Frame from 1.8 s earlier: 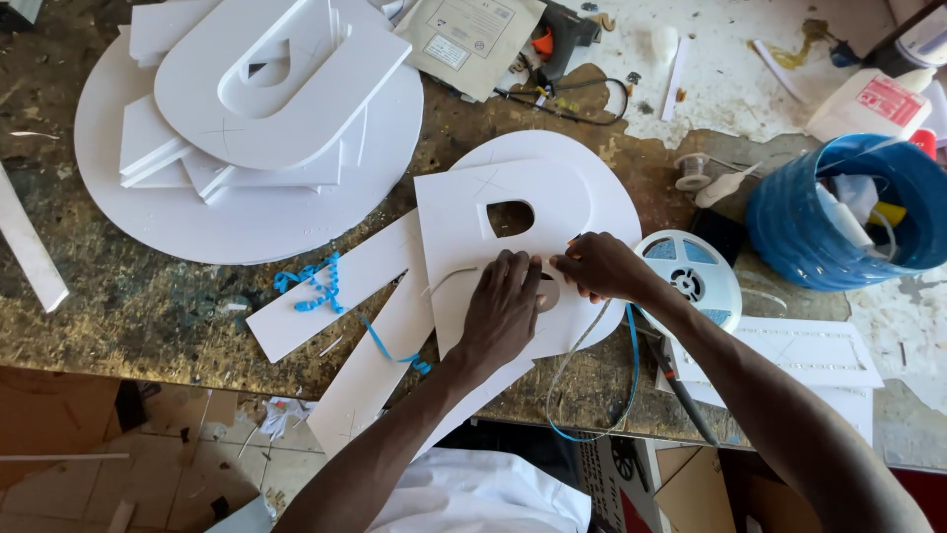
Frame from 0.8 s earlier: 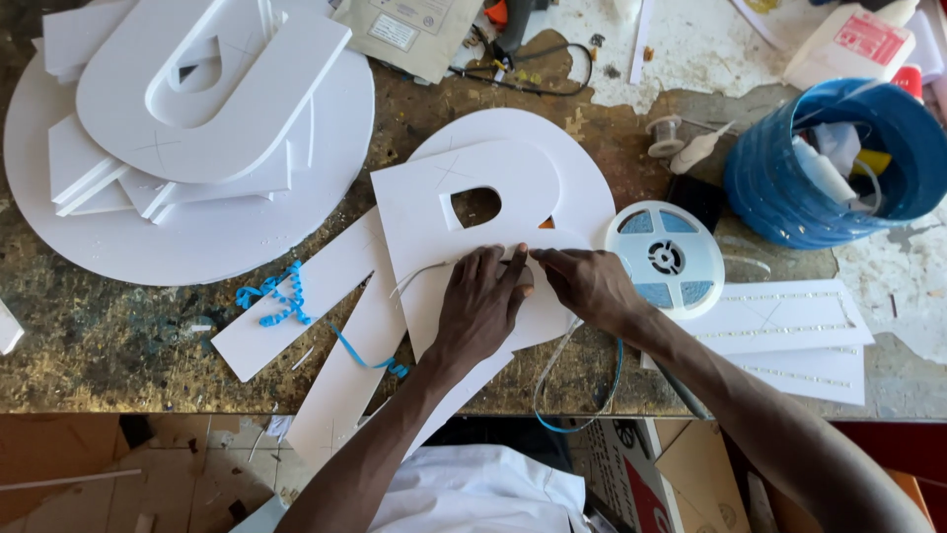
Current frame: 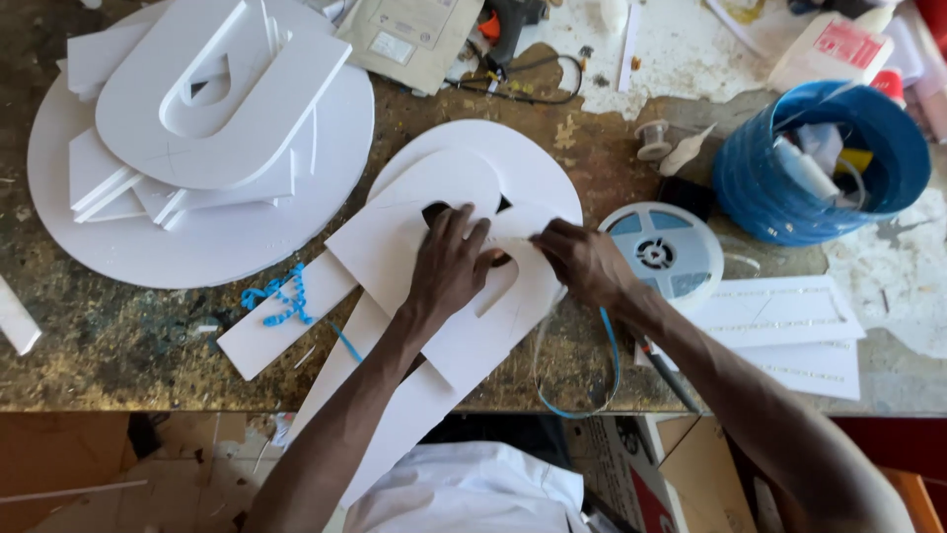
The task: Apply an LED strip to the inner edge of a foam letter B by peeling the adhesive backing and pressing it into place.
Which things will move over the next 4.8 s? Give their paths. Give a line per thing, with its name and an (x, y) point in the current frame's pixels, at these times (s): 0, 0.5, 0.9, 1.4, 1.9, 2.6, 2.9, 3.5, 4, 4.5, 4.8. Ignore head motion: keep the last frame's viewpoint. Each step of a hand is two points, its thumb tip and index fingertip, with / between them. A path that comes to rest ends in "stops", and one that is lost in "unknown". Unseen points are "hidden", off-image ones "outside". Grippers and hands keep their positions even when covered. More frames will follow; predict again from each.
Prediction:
white foam letter B: (451, 262) (435, 258) (432, 262) (406, 276) (407, 278) (404, 277) (406, 278) (408, 275) (404, 278) (411, 269) (408, 268)
white LED strip: (515, 238) (503, 236) (516, 227) (527, 198) (443, 208) (445, 208) (449, 212) (462, 214) (462, 223) stops
left hand: (498, 252)/(485, 224) (469, 262)/(496, 237) (501, 257)/(528, 217) (435, 233)/(425, 208) (429, 234)/(434, 211) (426, 234)/(438, 210) (428, 239)/(442, 216) (443, 235)/(457, 216) (451, 241)/(460, 229) (453, 228)/(456, 213) (452, 230)/(460, 211)
right hand: (539, 245)/(539, 253) (522, 245)/(519, 251) (521, 246)/(516, 250) (668, 198)/(656, 187) (473, 206)/(453, 195) (461, 208)/(450, 204) (466, 213)/(459, 212) (473, 217)/(479, 225) (474, 238)/(473, 242) (478, 239)/(477, 239) (480, 243)/(469, 234)

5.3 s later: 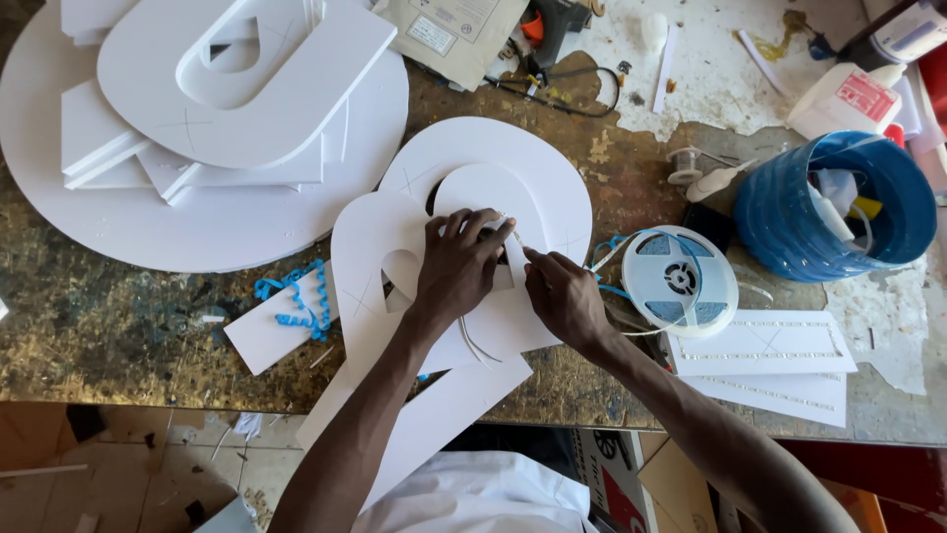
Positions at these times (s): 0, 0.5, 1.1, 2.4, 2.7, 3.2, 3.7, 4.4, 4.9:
white foam letter B: (444, 274) (443, 275) (444, 268) (442, 266) (477, 285) (485, 300) (476, 305) stops
white LED strip: (515, 247) (514, 254) (518, 227) (525, 239) (533, 209) (568, 196) (483, 208) (487, 224) (482, 229)
left hand: (495, 250)/(512, 229) (500, 253)/(514, 234) (504, 224)/(508, 204) (506, 245)/(543, 222) (504, 216)/(522, 191) (462, 241)/(452, 226) (471, 237)/(472, 220) (475, 217)/(477, 216) (473, 226)/(475, 229)
right hand: (530, 268)/(521, 254) (524, 272)/(518, 265) (544, 251)/(527, 237) (549, 261)/(534, 242) (556, 223)/(548, 208) (735, 154)/(731, 142) (503, 201)/(485, 193) (509, 240)/(493, 228) (501, 243)/(488, 227)

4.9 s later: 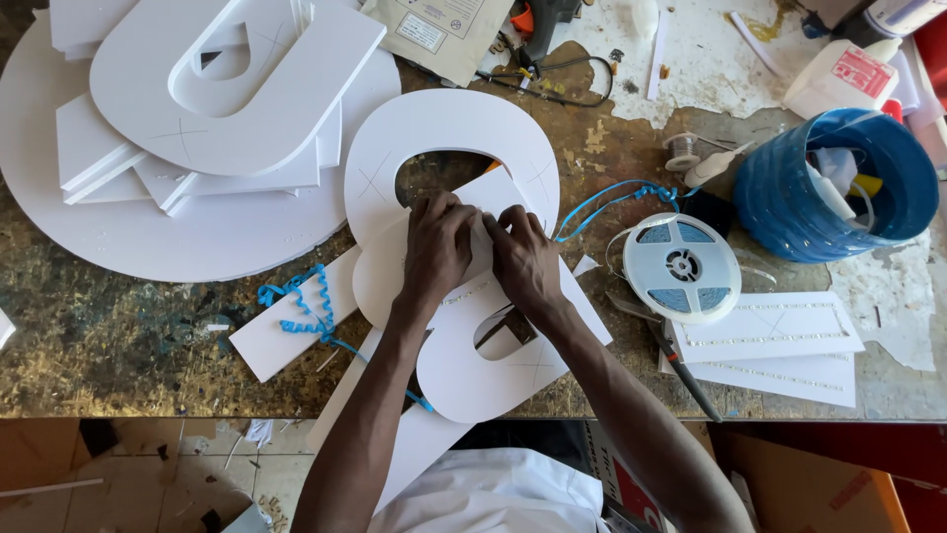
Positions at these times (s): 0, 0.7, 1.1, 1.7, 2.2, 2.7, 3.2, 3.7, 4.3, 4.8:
white foam letter B: (478, 293) (476, 293) (471, 291) (478, 293) (480, 289) (481, 294) (472, 297) (455, 260) (453, 256) (451, 253)
white LED strip: (481, 222) (495, 238) (496, 239) (509, 254) (535, 260) (534, 278) (520, 292) (509, 249) stops
left hand: (471, 220)/(474, 223) (483, 208)/(471, 214) (482, 207)/(471, 212) (518, 254)/(477, 213) (513, 280)/(516, 269) (516, 264)/(502, 267) (505, 290)/(510, 270) (481, 281)/(482, 205) (491, 272)/(482, 206) (493, 271)/(483, 208)
right hand: (501, 235)/(487, 220) (517, 257)/(512, 258) (517, 265)/(516, 269) (527, 280)/(522, 267) (566, 263)/(554, 265) (575, 286)/(553, 294) (552, 335)/(528, 323) (533, 271)/(516, 263) (534, 276)/(515, 270) (531, 286)/(515, 278)

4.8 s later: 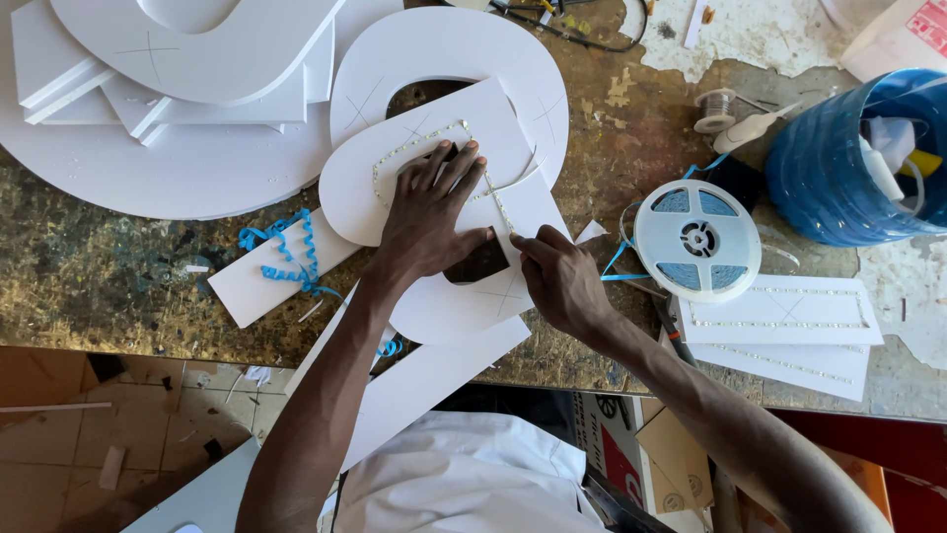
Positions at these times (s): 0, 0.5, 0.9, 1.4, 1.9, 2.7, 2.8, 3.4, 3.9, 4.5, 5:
white foam letter B: (444, 212) (444, 214) (446, 218) (408, 218) (410, 219) (420, 221) (421, 230) (438, 252) (428, 250) stops
white LED strip: (500, 212) (504, 217) (512, 228) (540, 217) (494, 209) (522, 213) (520, 214) (490, 164) (492, 172) stops
left hand: (489, 235)/(483, 164) (490, 233)/(498, 179) (491, 232)/(497, 221) (441, 206)/(447, 182) (475, 236)/(484, 209) (494, 243)/(528, 186) (487, 252)/(523, 199) (469, 198)/(449, 137) (476, 190)/(483, 173) (484, 161)/(487, 158) (479, 158)/(485, 160)
right hand: (528, 255)/(512, 245) (531, 256)/(510, 247) (536, 249)/(515, 242) (671, 277)/(668, 286) (512, 236)/(506, 208) (537, 236)/(533, 230) (536, 232)/(530, 225) (524, 167)/(520, 162) (504, 188)/(499, 175) (506, 182)/(500, 171) (506, 190)/(500, 182)

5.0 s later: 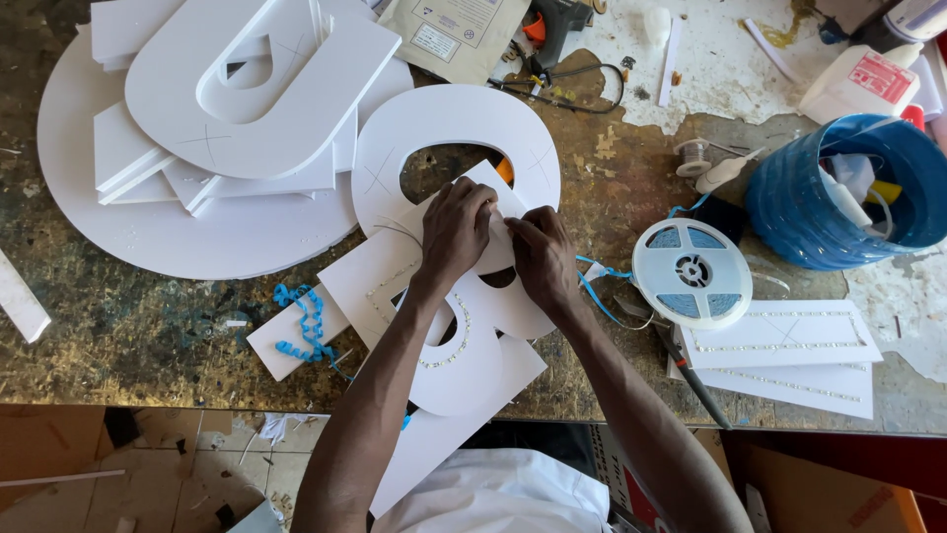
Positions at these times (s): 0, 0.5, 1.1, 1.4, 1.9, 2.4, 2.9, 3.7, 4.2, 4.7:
white foam letter B: (444, 287) (441, 285) (441, 284) (440, 282) (459, 282) (472, 284) (467, 289) stops
left hand: (487, 204)/(493, 205) (499, 209)/(488, 212) (492, 212)/(489, 203) (488, 212)/(498, 200) (495, 236)/(505, 192) (451, 219)/(435, 178) (470, 245)/(474, 218) (502, 258)/(489, 215) (502, 257)/(497, 216) (503, 255)/(500, 220)
right hand: (513, 230)/(507, 223) (514, 231)/(508, 226) (516, 238)/(506, 233) (519, 250)/(507, 243) (549, 251)/(526, 218) (645, 244)/(636, 220) (530, 220)/(514, 204) (545, 218)/(539, 219) (531, 245)/(523, 232) (518, 252)/(512, 239)

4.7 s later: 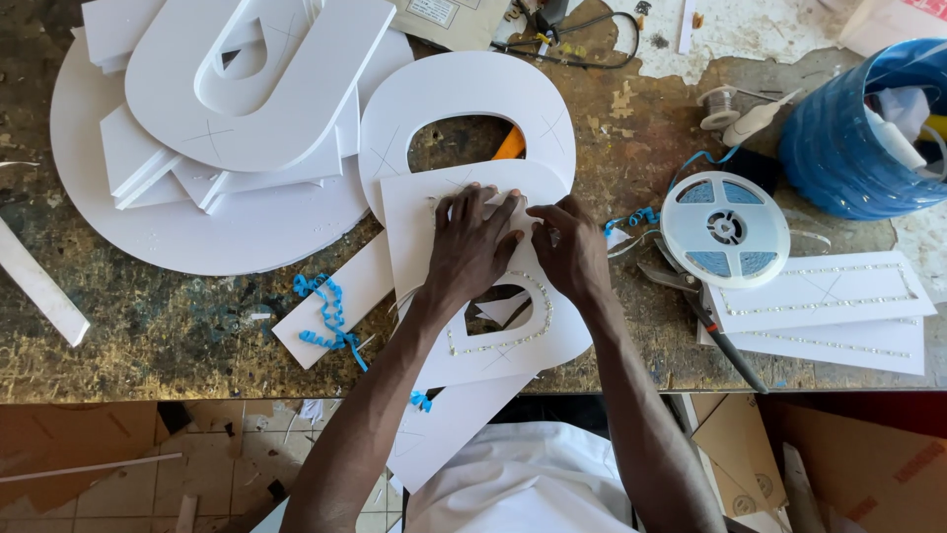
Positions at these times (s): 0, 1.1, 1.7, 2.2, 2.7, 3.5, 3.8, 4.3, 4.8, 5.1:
white foam letter B: (485, 271) (487, 272) (486, 271) (484, 271) (502, 262) (507, 263) (485, 261) (473, 256) (473, 261) (481, 252)
white LED strip: (525, 207) (522, 207) (520, 209) (520, 204) (510, 200) (506, 202) (499, 203) (462, 211) (461, 214) (458, 205)
white and blue LED strip reel: (725, 228) (725, 228) (725, 228) (725, 228) (725, 228) (725, 228) (655, 173) (646, 164) stops
left hand: (523, 231)/(517, 195) (507, 225)/(523, 198) (508, 223)/(518, 204) (496, 226)/(514, 212) (483, 192)/(468, 149) (463, 244)/(478, 205) (431, 244)/(442, 206) (443, 253)/(450, 211) (449, 248)/(456, 212) (453, 252)/(453, 213)
right hand: (538, 227)/(531, 214) (531, 228)/(527, 217) (524, 235)/(522, 220) (524, 244)/(520, 223) (541, 217)/(532, 201) (615, 205)/(609, 191) (783, 182)/(776, 166) (474, 234)/(474, 204) (476, 218)/(464, 211) (475, 206)/(467, 204)

